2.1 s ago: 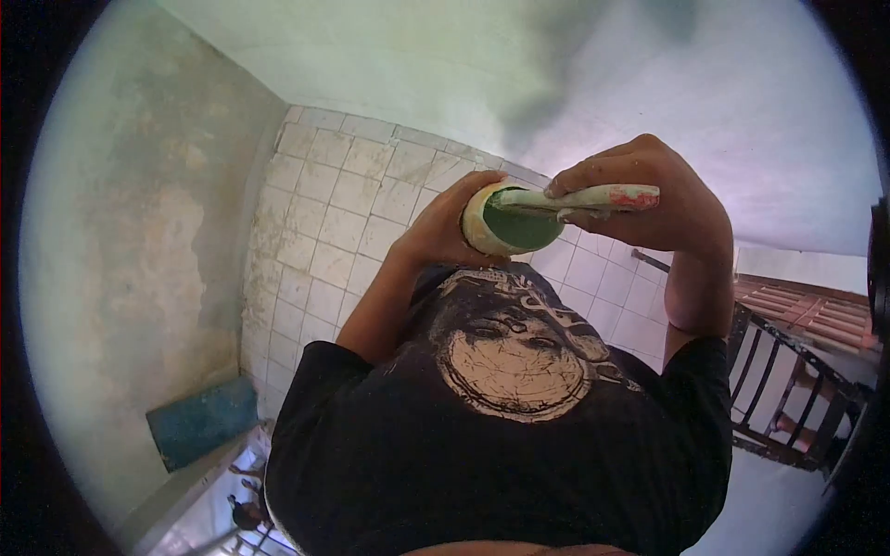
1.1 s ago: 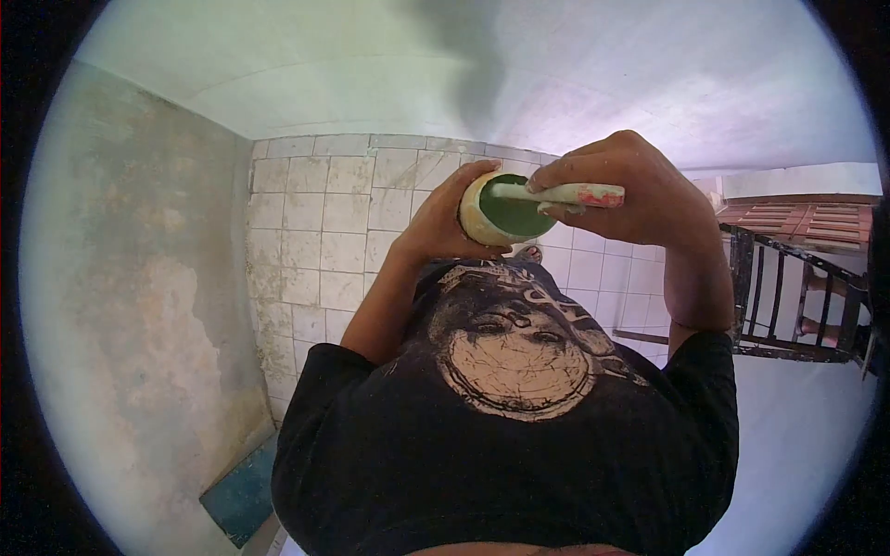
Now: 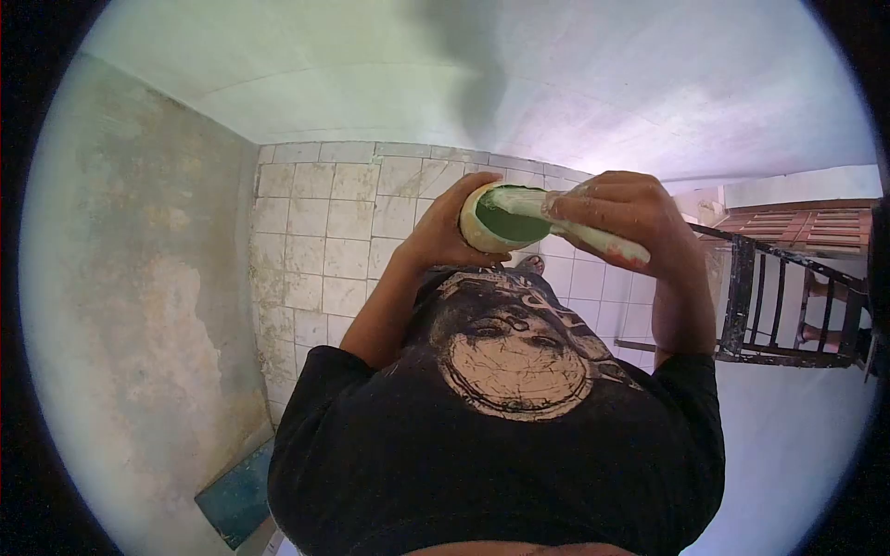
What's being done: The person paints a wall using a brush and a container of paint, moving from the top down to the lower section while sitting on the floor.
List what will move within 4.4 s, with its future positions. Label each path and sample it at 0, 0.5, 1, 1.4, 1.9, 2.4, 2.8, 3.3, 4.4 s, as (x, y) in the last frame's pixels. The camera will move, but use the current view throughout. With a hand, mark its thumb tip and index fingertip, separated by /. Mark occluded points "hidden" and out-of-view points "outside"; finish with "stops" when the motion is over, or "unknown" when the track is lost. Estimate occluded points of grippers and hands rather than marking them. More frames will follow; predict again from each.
small yellow container of green paint: (505, 218) (494, 220) (497, 222) (516, 209) (544, 213) (545, 221) (550, 219) (576, 185) (507, 161)
wide paintbrush with red-tipped handle: (559, 215) (549, 227) (561, 238) (615, 220) (645, 236) (637, 236) (629, 225) (641, 193) (556, 165)
left hand: (504, 259)/(496, 176) (503, 262)/(493, 182) (507, 261)/(494, 180) (515, 256)/(503, 164) (536, 263)/(535, 168) (532, 271)/(539, 177) (543, 261)/(545, 176) (579, 222)/(571, 153) (508, 178)/(507, 149)
right hand: (573, 240)/(557, 209) (562, 250)/(548, 231) (579, 261)/(567, 238) (627, 251)/(649, 227) (660, 266)/(683, 249) (649, 265)/(668, 251) (645, 245)/(656, 233) (660, 209)/(663, 200) (564, 173)/(571, 175)

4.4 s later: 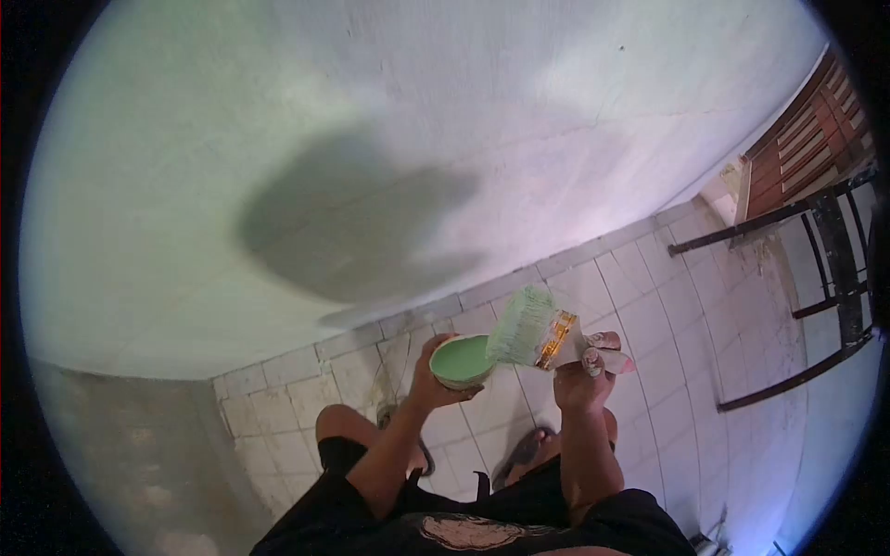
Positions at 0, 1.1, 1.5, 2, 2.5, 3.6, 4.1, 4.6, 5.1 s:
small yellow container of green paint: (462, 361) (514, 356) (509, 367) (510, 370) stops
wide paintbrush with red-tipped handle: (558, 342) (555, 341) (549, 338) (535, 315) (528, 326) (538, 323) (532, 316) (546, 311) (559, 306)
left hand: (479, 390)/(451, 337) (520, 371)/(506, 348) (518, 380)/(509, 358) (486, 384)/(473, 358) (447, 374)/(425, 346) (433, 381)/(400, 339) (443, 387)/(403, 344) (471, 389)/(453, 362) (510, 354)/(491, 343)
right hand: (584, 355)/(599, 342) (570, 338)/(570, 332) (566, 334)/(566, 330) (554, 311)/(550, 307) (548, 323)/(540, 324) (558, 321)/(551, 318) (551, 319)/(541, 313) (566, 314)/(557, 310) (578, 312)/(568, 305)

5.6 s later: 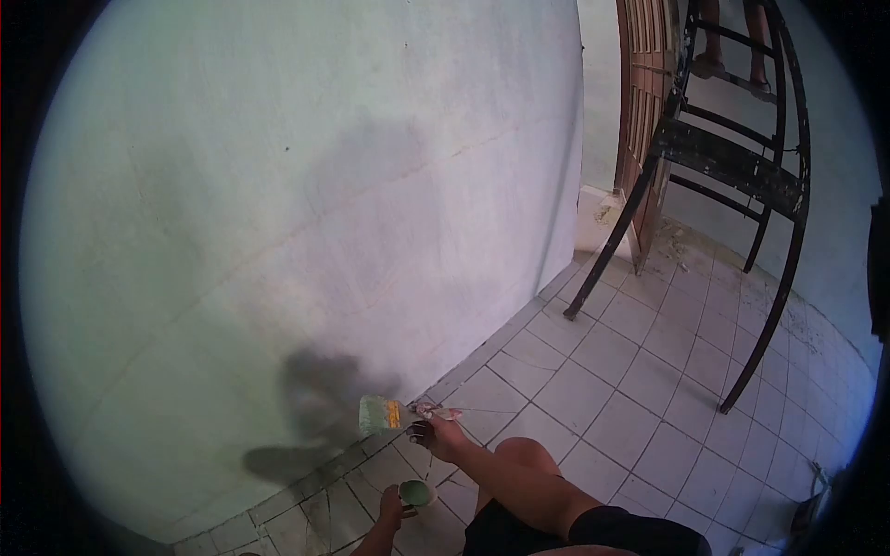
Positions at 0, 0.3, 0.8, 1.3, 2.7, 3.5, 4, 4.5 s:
small yellow container of green paint: (416, 495) (415, 495) (418, 494) (444, 476) (466, 455) stops
wide paintbrush with red-tipped handle: (398, 414) (392, 414) (399, 411) (409, 406) (241, 306) (259, 333) (217, 288) (280, 359)
left hand: (397, 487)/(400, 488) (408, 495)/(400, 490) (412, 499)/(401, 491) (443, 487)/(429, 474) (302, 453)/(303, 446) (298, 491)/(300, 478) (292, 503)/(296, 488) (291, 512)/(294, 497)
right hand: (420, 410)/(412, 409) (414, 409)/(406, 409) (418, 407)/(411, 407) (430, 400)/(421, 400) (246, 322)/(255, 317) (262, 340)/(271, 339) (214, 281)/(227, 283) (285, 363)/(293, 366)

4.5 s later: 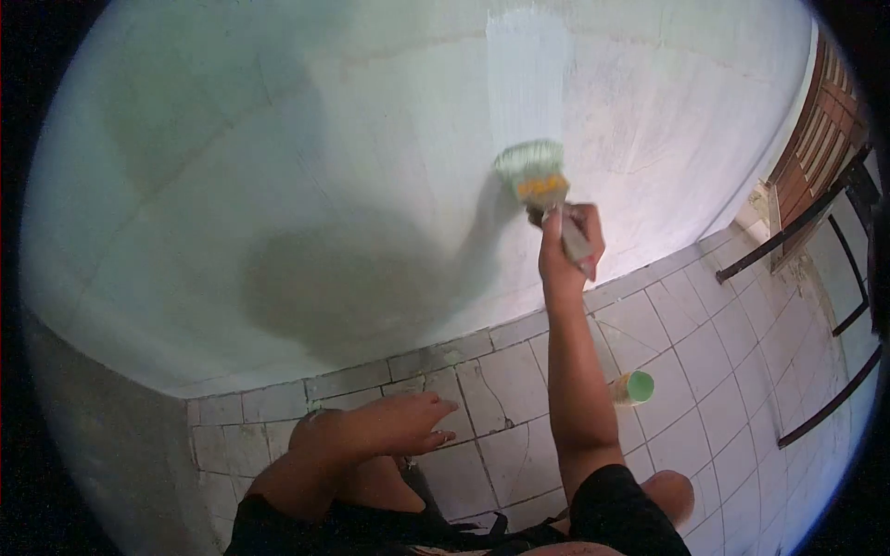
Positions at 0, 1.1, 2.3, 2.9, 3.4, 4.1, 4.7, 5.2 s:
wide paintbrush with red-tipped handle: (544, 196) (546, 280) (530, 271) (531, 310) (556, 202) (595, 157) (544, 253) (533, 180)
left hand: (452, 437)/(452, 408) (451, 312)/(441, 265) (459, 287)/(458, 262) (455, 303)/(455, 280) (459, 304)/(459, 279) (449, 313)/(440, 291) (443, 321)/(434, 300) (443, 316)/(436, 297)
right hand: (555, 205)/(562, 212) (549, 289)/(552, 288) (535, 274)/(537, 276) (530, 315)/(535, 313) (566, 214)/(566, 218) (611, 187)/(613, 194) (554, 259)/(555, 264) (539, 202)/(546, 206)

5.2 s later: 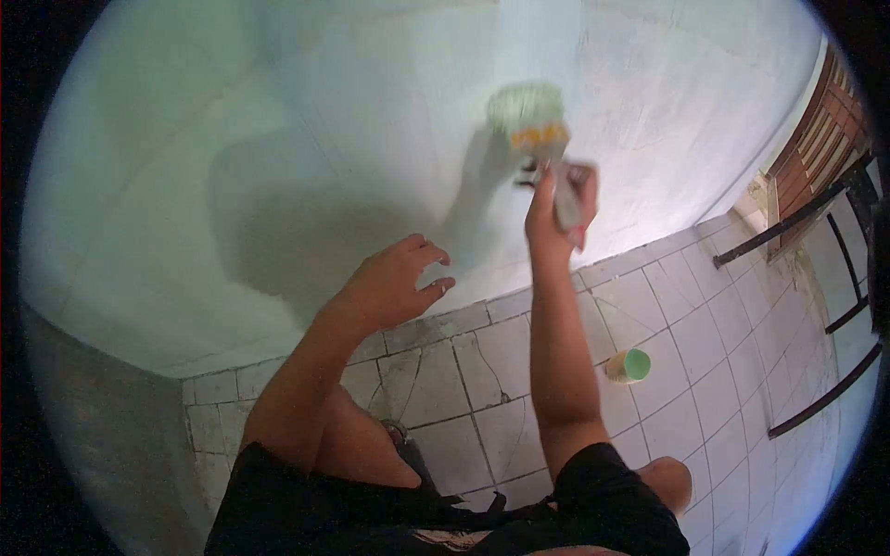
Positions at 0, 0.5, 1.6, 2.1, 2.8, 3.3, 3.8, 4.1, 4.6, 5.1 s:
wide paintbrush with red-tipped handle: (542, 147) (537, 292) (518, 285) (517, 303) (523, 288) (513, 297) (536, 283) (518, 308) (531, 298) (523, 309)
left hand: (446, 284)/(439, 265) (470, 307)/(466, 285) (464, 313)/(459, 293) (461, 315)/(459, 295) (463, 323)/(462, 302) (464, 327)/(463, 306) (464, 324)/(462, 304) (467, 333)/(463, 312) (464, 348)/(461, 324) (461, 349)/(457, 325)
right hand: (548, 170)/(554, 175) (536, 295)/(541, 294) (522, 291)/(526, 288) (522, 309)/(526, 308) (531, 302)/(534, 299) (516, 303)/(519, 302) (536, 298)/(540, 297) (520, 316)/(525, 314) (539, 301)/(541, 302) (538, 307)/(528, 314)

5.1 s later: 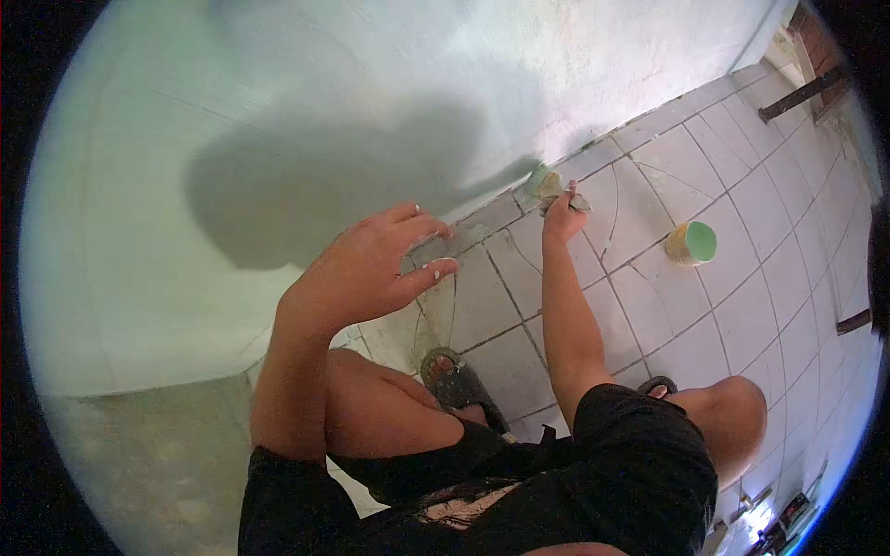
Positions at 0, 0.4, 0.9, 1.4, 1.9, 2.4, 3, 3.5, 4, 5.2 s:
wide paintbrush with red-tipped handle: (552, 190) (546, 187) (549, 136) (555, 189) (547, 113) (539, 166) outside hidden (538, 77) hidden
left hand: (448, 270)/(440, 237) (445, 270)/(435, 239) (435, 273)/(426, 237) (439, 265)/(426, 231) (438, 266)/(424, 232) (438, 257)/(428, 229) (440, 242)/(433, 218) (440, 256)/(431, 223) (431, 289)/(423, 249) (435, 273)/(426, 241)
right hand: (569, 185)/(560, 196) (554, 189)/(551, 186) (564, 161)/(564, 146) (559, 192)/(562, 184) (569, 136)/(568, 119) (550, 163)/(549, 159) (532, 16)/(535, 16) unknown

